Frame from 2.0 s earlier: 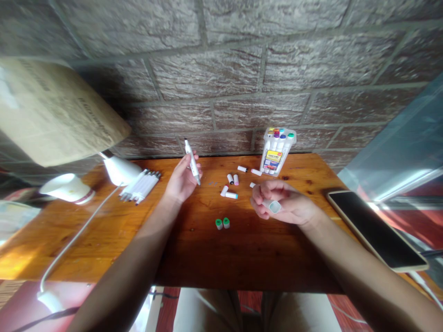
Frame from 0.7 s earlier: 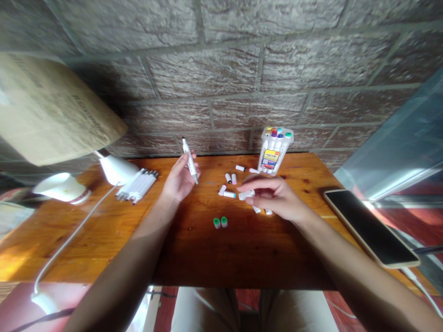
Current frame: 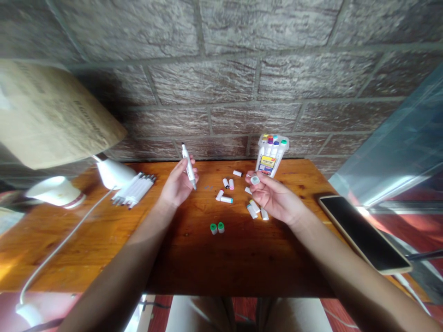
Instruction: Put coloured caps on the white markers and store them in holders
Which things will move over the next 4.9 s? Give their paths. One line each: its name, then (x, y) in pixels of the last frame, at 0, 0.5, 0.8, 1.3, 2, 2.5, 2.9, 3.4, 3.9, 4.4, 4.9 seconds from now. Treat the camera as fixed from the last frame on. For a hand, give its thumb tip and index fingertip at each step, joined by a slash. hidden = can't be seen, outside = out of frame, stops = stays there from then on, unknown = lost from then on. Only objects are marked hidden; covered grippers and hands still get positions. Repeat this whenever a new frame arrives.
white cap with pale blue end: (255, 181) (259, 179) (260, 175) (240, 194) (239, 199) (239, 199) (239, 199) (239, 199) (239, 199) (239, 200) (256, 174)
white cap with dark blue end: (248, 190) (248, 190) (248, 190) (249, 191) (249, 191) (248, 198) (245, 199) (251, 191) stops
right hand: (255, 173)/(251, 172) (256, 173)/(252, 173) (261, 168)/(255, 167) (241, 191)/(237, 188) (252, 195)/(250, 196) (254, 188)/(250, 191) (255, 197)/(240, 198) (252, 195)/(250, 194) (247, 197)/(244, 185) (240, 203)/(234, 200) (254, 179)/(253, 169)

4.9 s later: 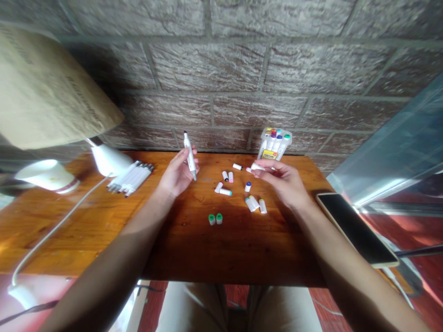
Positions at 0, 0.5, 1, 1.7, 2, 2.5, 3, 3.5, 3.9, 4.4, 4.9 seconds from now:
white cap with pale blue end: (257, 167) (259, 179) (259, 176) (258, 183) (258, 187) stops
white cap with red end: (219, 187) (219, 187) (219, 187) (219, 187) (219, 187) (226, 187) (251, 172) (253, 173) (249, 179) (256, 175) (240, 180)
right hand: (255, 172)/(254, 163) (256, 181)/(258, 177) (256, 180)/(254, 174) (255, 188)/(256, 184) (244, 177)/(242, 170) (226, 194)/(224, 198) (248, 177)/(246, 165) (250, 179)/(248, 171) (247, 182)/(245, 173) (254, 179)/(255, 173) (254, 180)/(250, 175)

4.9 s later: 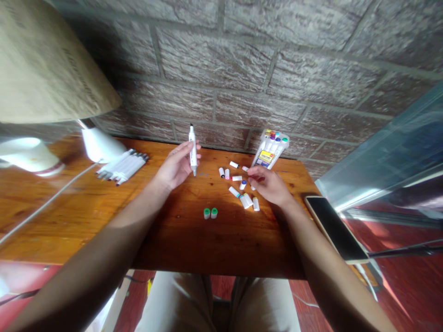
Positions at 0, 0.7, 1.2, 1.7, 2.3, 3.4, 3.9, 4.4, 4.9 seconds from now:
white dual-tip marker: (193, 150) (195, 152) (194, 151) (194, 152) (195, 152) (196, 154) (207, 160) (208, 160) (218, 176)
white cap with dark blue end: (243, 184) (243, 184) (243, 184) (227, 178) (227, 188) stops
white cap with red end: (237, 178) (247, 173) (246, 183) (246, 183) (246, 183) (246, 183) (246, 183) hidden hidden
white cap with black end: (234, 164) (234, 164) (234, 164) (234, 164) (233, 165) hidden (253, 169) (255, 179) (252, 177)
white cap with black end: (221, 172) (221, 172) (221, 172) (221, 172) (221, 172) (219, 168) (257, 176) (247, 171) (245, 171)
left hand: (197, 143)/(198, 141) (197, 145)/(199, 142) (197, 144)/(199, 142) (197, 145)/(199, 142) (198, 145)/(199, 143) (198, 146)/(201, 144) (208, 154)/(211, 149) (208, 160)/(207, 154) (217, 176)/(220, 169)
right hand: (250, 179)/(246, 174) (246, 176)/(241, 170) (240, 177)/(245, 172) (227, 179)/(225, 172) (235, 170)/(231, 168) (217, 171)/(223, 177) (252, 169)/(252, 177) (247, 171)/(245, 175) (248, 169)/(245, 165)

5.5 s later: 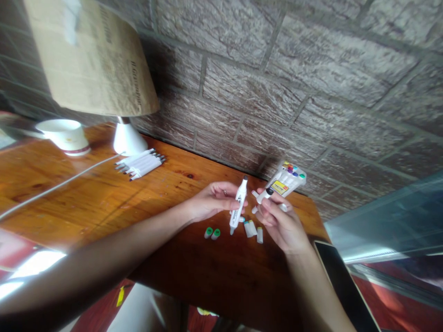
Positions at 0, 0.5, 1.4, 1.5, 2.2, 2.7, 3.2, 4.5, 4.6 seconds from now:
white dual-tip marker: (239, 205) (242, 201) (245, 206) (244, 206) (243, 206) (243, 206) (232, 190) (227, 181) (227, 181)
white cap with black end: (282, 207) (282, 213) (274, 214) (273, 214) (272, 214) (271, 213) (270, 208) (233, 222) (232, 222)
white cap with black end: (264, 195) (262, 196) (263, 199) (264, 198) (261, 199) (260, 197) (249, 201) (228, 221) (227, 220)
left hand: (239, 206)/(243, 198) (245, 202)/(251, 196) (248, 207)/(247, 199) (247, 210)/(245, 200) (247, 213)/(244, 201) (247, 212)/(244, 201) (236, 184)/(238, 175) (228, 175)/(232, 172) (228, 174)/(232, 171)
right hand: (261, 201)/(258, 193) (256, 202)/(254, 193) (253, 202)/(246, 195) (252, 203)/(244, 195) (252, 203)/(243, 196) (253, 202)/(243, 195) (251, 200)/(241, 195) (227, 227)/(225, 219) (228, 229)/(224, 216)

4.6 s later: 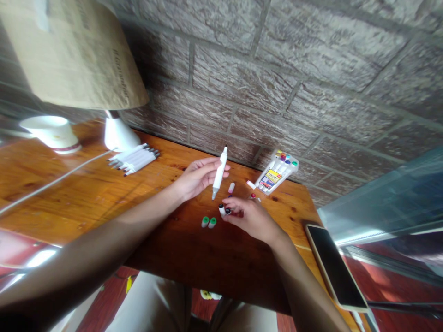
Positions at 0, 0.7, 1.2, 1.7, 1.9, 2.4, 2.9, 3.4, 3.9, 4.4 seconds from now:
white dual-tip marker: (220, 172) (219, 171) (219, 171) (219, 171) (219, 171) (220, 172) (230, 183) (260, 179) (279, 179) (272, 189)
white cap with dark blue end: (230, 200) (230, 200) (230, 196) (221, 191) stops
white cap with black end: (228, 211) (237, 217) (235, 220) stops
white cap with black end: (222, 209) (223, 202) (223, 202) (222, 198) (230, 194) (225, 206) (226, 207) (227, 207) (231, 186) (228, 178)
left hand: (221, 165)/(225, 162) (221, 163)/(223, 162) (221, 163)/(224, 161) (222, 163)/(224, 161) (221, 163)/(223, 161) (221, 164)/(223, 161) (231, 180)/(231, 174) (229, 212)/(233, 199) (231, 186)/(232, 179) (226, 173)/(227, 177)
right hand: (223, 218)/(219, 206) (234, 222)/(231, 217) (225, 201)/(224, 202) (224, 201)/(221, 195) (231, 197)/(226, 193) (226, 210)/(224, 203) (231, 194)/(236, 190) (263, 181)/(255, 174) (270, 182)/(269, 173) (253, 187)/(251, 181)

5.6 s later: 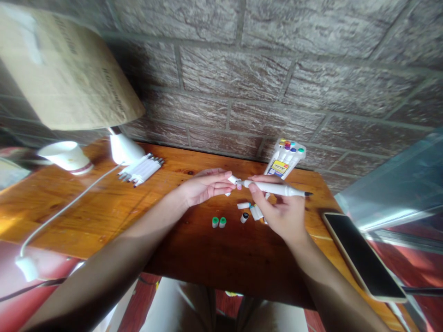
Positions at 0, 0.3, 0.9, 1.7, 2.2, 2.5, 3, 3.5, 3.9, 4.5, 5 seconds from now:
white dual-tip marker: (275, 188) (268, 189) (280, 182) (282, 171) (274, 170) (267, 177) (265, 180) (270, 183) (276, 181) (271, 187) (274, 185)
left hand: (233, 175)/(233, 178) (234, 175)/(233, 180) (231, 171)/(228, 174) stops
right hand: (252, 189)/(250, 183) (248, 189)/(245, 185) (256, 184)/(256, 181) (283, 170)/(273, 161) (271, 173)/(262, 167) (258, 180)/(255, 174) (253, 183)/(251, 176) (258, 185)/(257, 181) (264, 180)/(265, 180) (256, 184)/(259, 182) (261, 178)/(260, 182)

